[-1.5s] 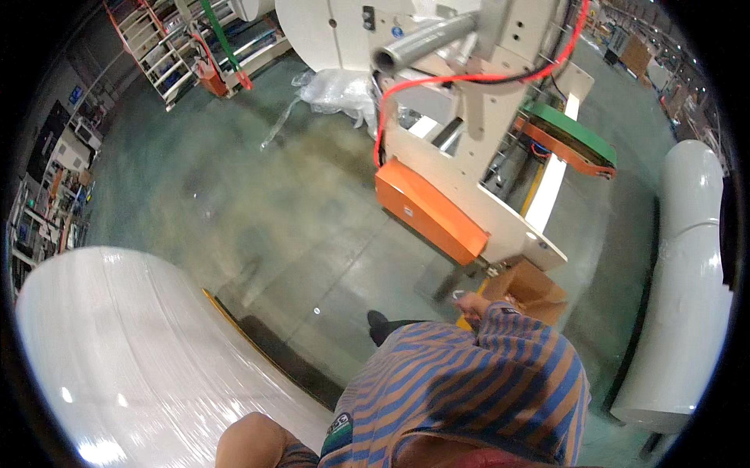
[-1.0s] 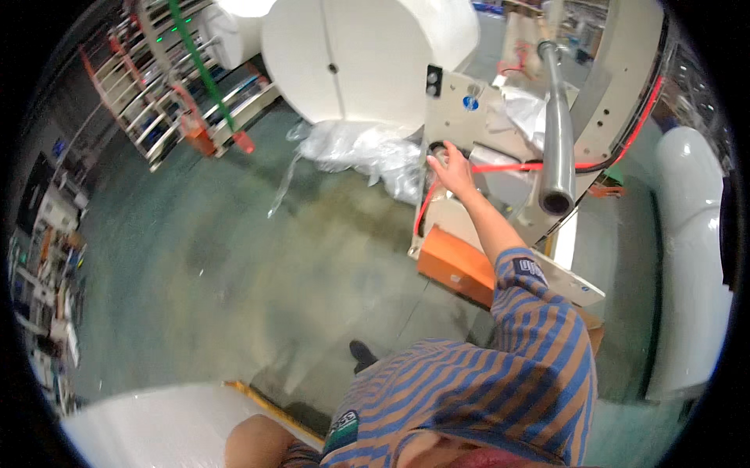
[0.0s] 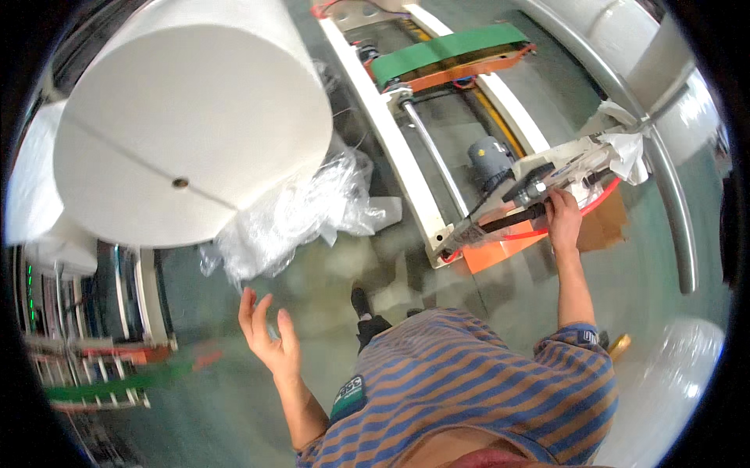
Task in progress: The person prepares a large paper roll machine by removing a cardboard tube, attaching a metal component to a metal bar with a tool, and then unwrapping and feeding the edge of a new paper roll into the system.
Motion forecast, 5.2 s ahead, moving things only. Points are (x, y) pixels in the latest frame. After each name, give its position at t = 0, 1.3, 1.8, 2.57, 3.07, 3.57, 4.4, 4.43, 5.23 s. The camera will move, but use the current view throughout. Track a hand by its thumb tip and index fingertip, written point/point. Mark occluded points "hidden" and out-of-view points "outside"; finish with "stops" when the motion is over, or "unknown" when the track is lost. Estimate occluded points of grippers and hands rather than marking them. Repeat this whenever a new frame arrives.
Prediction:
left hand: (280, 313)/(270, 299) outside outside outside outside outside outside outside outside
right hand: (552, 205)/(554, 190) outside outside outside outside outside outside outside outside

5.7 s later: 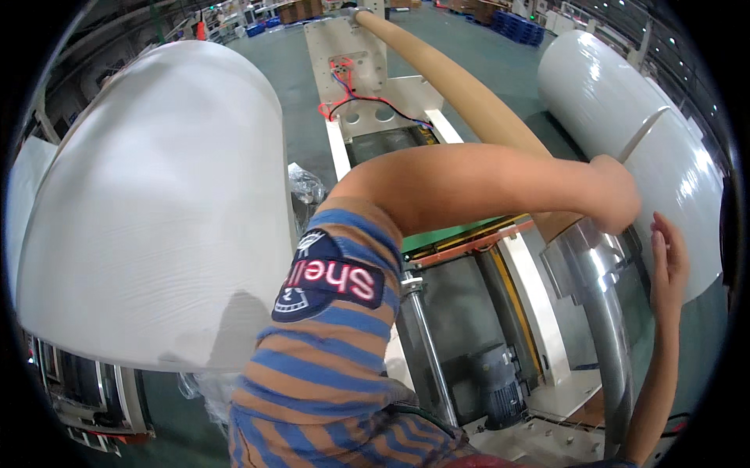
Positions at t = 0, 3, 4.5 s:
long steel shaft: (613, 351) (613, 351) outside

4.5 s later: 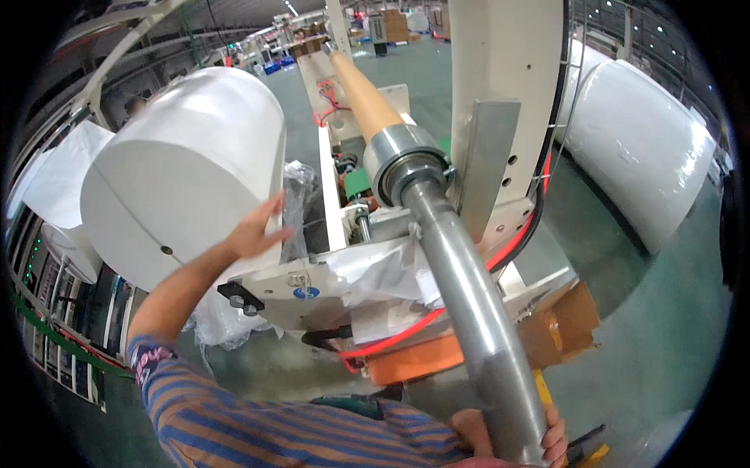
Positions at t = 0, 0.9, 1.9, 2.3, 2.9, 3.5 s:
black hex key: (584, 438) outside outside (484, 390) (490, 401) outside
steel bearing collar: (405, 164) (374, 128) (366, 384) (373, 403) (385, 404) outside
long steel shaft: (475, 304) (427, 289) outside stops
left hand: (289, 223)/(285, 187) (339, 97)/(377, 102) (297, 419)/(300, 346) (327, 426)/(321, 342) (348, 455)/(324, 388) outside

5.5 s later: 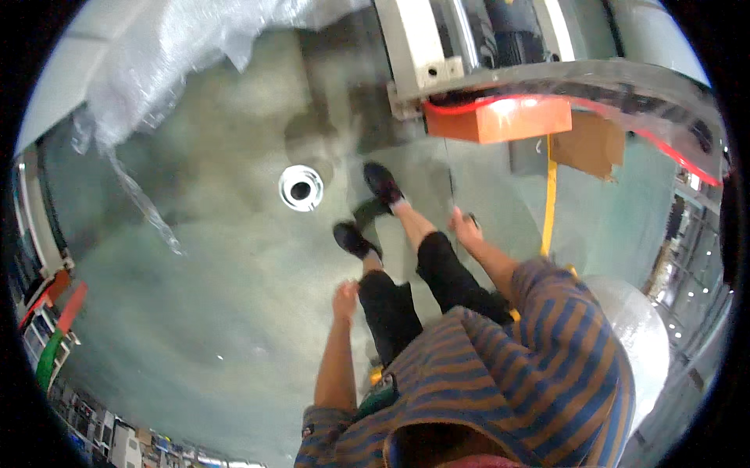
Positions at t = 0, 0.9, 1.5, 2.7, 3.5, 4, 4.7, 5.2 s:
black hex key: (454, 197) (530, 296) (519, 333) (626, 214) (649, 134) (625, 111) (639, 217) hidden
left hand: (347, 287)/(348, 290) (358, 284)/(346, 277) (515, 249)/(496, 237) (624, 166)/(616, 159) (681, 122)/(676, 111) (623, 219)/(621, 223) (604, 263)/(600, 259) (563, 305)/(560, 303)
right hand: (450, 211)/(448, 225) (520, 302)/(518, 304) (517, 330)/(510, 337) (625, 214)/(622, 216) (648, 135)/(646, 138) (626, 120)/(624, 116) (641, 220)/(638, 211) unknown

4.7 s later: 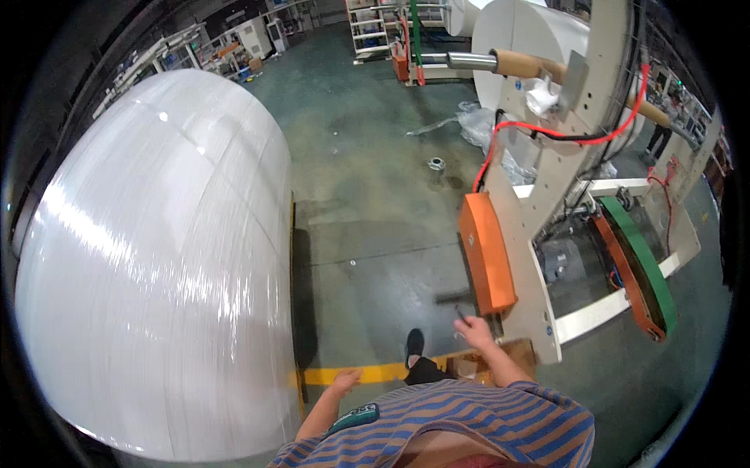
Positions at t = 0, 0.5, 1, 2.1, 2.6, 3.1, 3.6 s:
black hex key: (461, 315) (528, 55) (527, 57) (536, 63) stops
long cardboard tube: (551, 74) (537, 59) (546, 72) (551, 66) (552, 71) stops
left hand: (358, 369)/(358, 375) (324, 294)/(321, 301) (397, 153)/(396, 158) (511, 72)/(526, 84) (509, 82)/(524, 91) (517, 83)/(529, 95) (518, 80)/(529, 91)
right hand: (458, 321)/(464, 326) (518, 58)/(519, 63) (524, 63)/(531, 69) (513, 65)/(540, 71) (510, 65)/(532, 71) (512, 62)/(545, 78) (515, 63)/(543, 79)

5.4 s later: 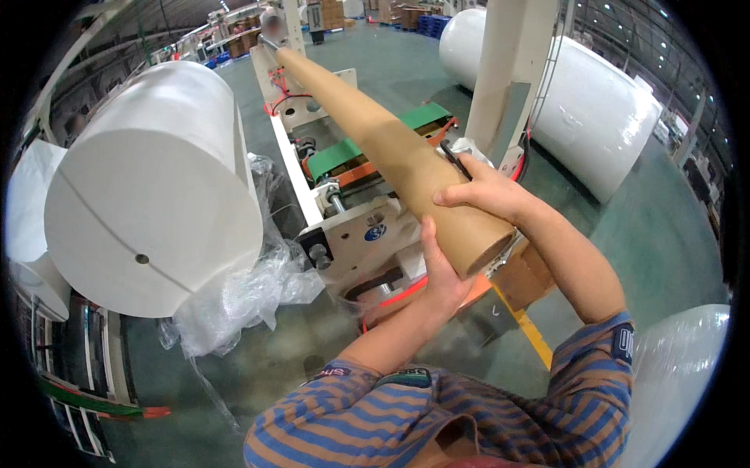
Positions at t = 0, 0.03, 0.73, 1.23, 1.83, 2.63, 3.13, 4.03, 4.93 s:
black hex key: (455, 160) (454, 160) (422, 148) (430, 146) (452, 161) (598, 412) (517, 438) outside (402, 461)
long cardboard tube: (381, 138) (380, 138) (368, 154) (372, 143) (384, 148) (475, 275) (417, 282) (381, 356) (452, 438)
left hand: (420, 218)/(453, 202) (419, 218)/(452, 202) (407, 235)/(428, 214) (407, 214)/(433, 188) (423, 232)/(460, 209) (535, 448)/(566, 427) (395, 311)/(426, 298) outside/(426, 462) (261, 436)/(258, 427)
right hand: (440, 198)/(447, 165) (440, 197)/(446, 165) (412, 215)/(431, 163) (416, 209)/(435, 165) (436, 213)/(452, 166) outside/(590, 399) outside/(516, 435) outside (393, 458)/(395, 462)

